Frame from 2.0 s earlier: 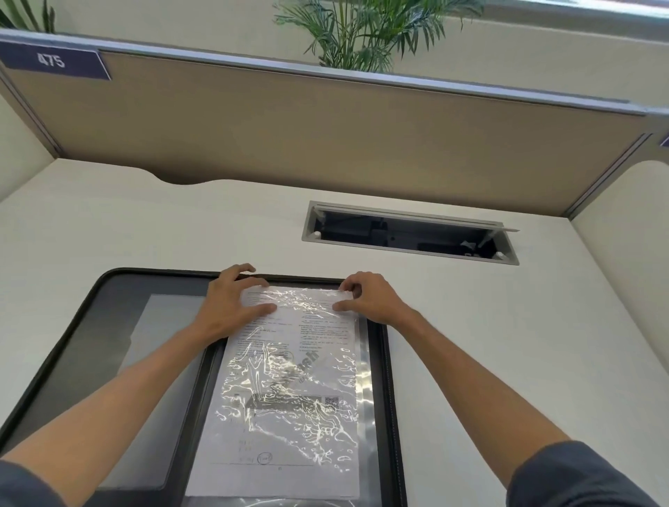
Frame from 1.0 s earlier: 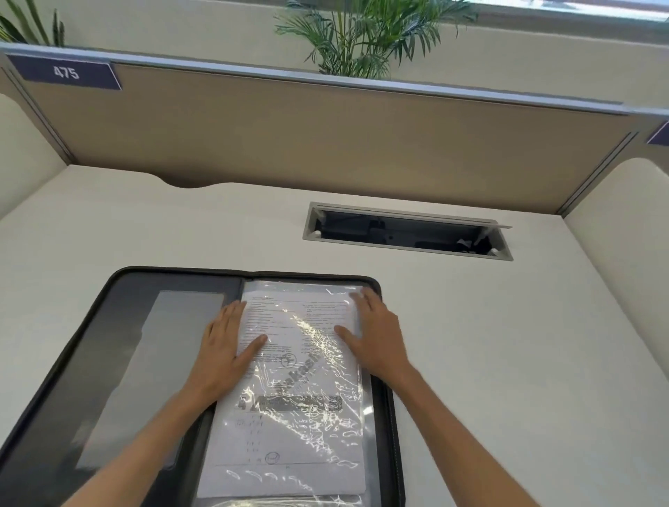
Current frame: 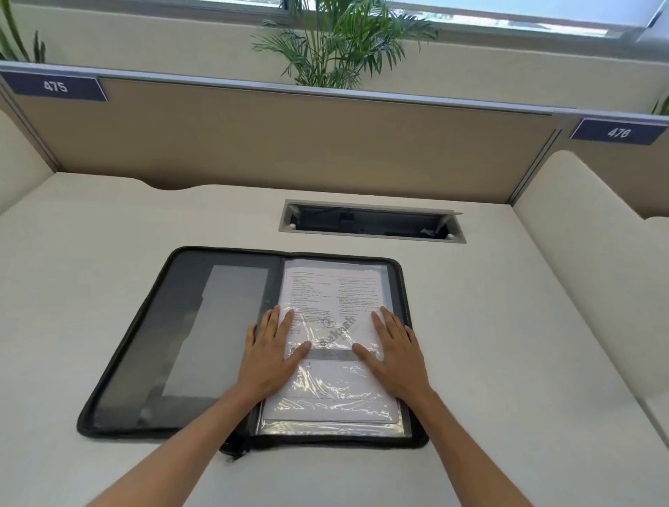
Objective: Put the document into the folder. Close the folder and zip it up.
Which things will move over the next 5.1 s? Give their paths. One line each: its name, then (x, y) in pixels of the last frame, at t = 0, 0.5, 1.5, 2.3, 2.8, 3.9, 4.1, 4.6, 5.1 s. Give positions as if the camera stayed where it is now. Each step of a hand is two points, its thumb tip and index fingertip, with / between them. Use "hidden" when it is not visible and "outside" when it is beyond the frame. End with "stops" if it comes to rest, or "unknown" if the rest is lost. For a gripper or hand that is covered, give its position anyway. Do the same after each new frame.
maroon and black zip folder: (267, 337) (267, 337) (277, 357) (342, 352) (363, 351) (358, 363) (355, 362) stops
left hand: (307, 340)/(289, 307) (201, 330)/(178, 322) (139, 281)/(146, 277) (309, 347)/(315, 350) (273, 419)/(274, 411) (258, 457)/(260, 458) (258, 454)/(263, 461) (256, 452)/(269, 462) (246, 445)/(252, 451)
right hand: (357, 344)/(376, 311) (362, 350)/(371, 319) (286, 366)/(291, 325) (373, 369)/(382, 325) (436, 408)/(438, 380) (280, 472)/(284, 453) (257, 474)/(271, 457) (260, 467)/(270, 460) (278, 460)/(290, 475)

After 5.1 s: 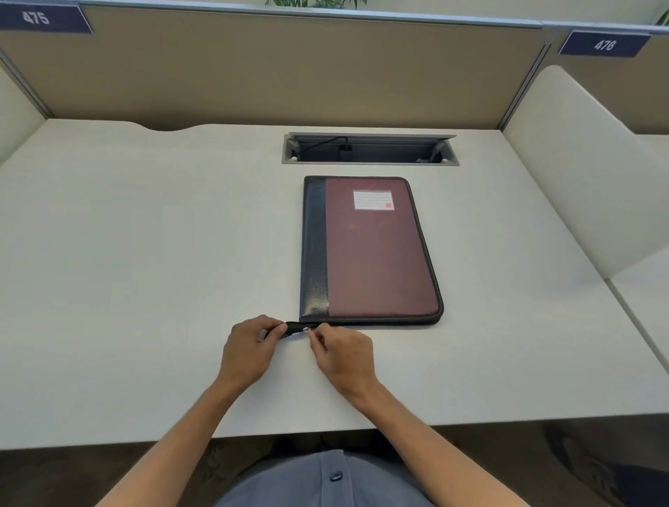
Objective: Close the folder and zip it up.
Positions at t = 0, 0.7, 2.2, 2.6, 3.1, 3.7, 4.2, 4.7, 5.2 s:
maroon and black zip folder: (367, 248) (375, 247) (399, 245) (398, 244) (394, 235) (386, 227) (373, 242) (378, 229) (379, 227)
left hand: (282, 325)/(287, 330) (277, 319)/(282, 323) (412, 317)/(421, 292) (408, 328)/(418, 303) (415, 324)/(421, 304) (412, 326)/(420, 312) (408, 245)/(396, 243) (411, 189)/(397, 177) (412, 179)/(407, 187)
right hand: (311, 332)/(321, 344) (405, 329)/(411, 338) (450, 313)/(451, 314) (440, 266)/(440, 270) (428, 217)/(426, 222) (418, 188)/(415, 190) (418, 184)/(412, 186) (416, 181)/(410, 182) (427, 180)/(419, 178)

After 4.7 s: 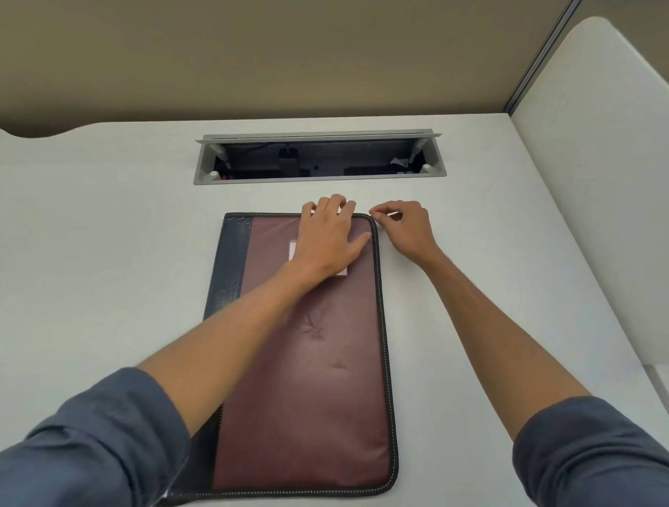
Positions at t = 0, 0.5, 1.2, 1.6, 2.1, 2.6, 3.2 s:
maroon and black zip folder: (293, 337) (297, 329) (295, 332) (292, 335) (286, 348) (278, 357) (278, 357)
left hand: (366, 231)/(350, 208) (373, 209)/(366, 220) (306, 205)/(295, 200) (246, 207)/(233, 208) (242, 254)/(214, 225) (261, 321)/(226, 270) (259, 290)/(220, 242)
right hand: (379, 212)/(371, 212) (394, 210)/(384, 205) (367, 225)/(372, 224) (368, 226)/(373, 225) (355, 276)/(370, 246) (335, 313)/(359, 275) (330, 278)/(359, 235)

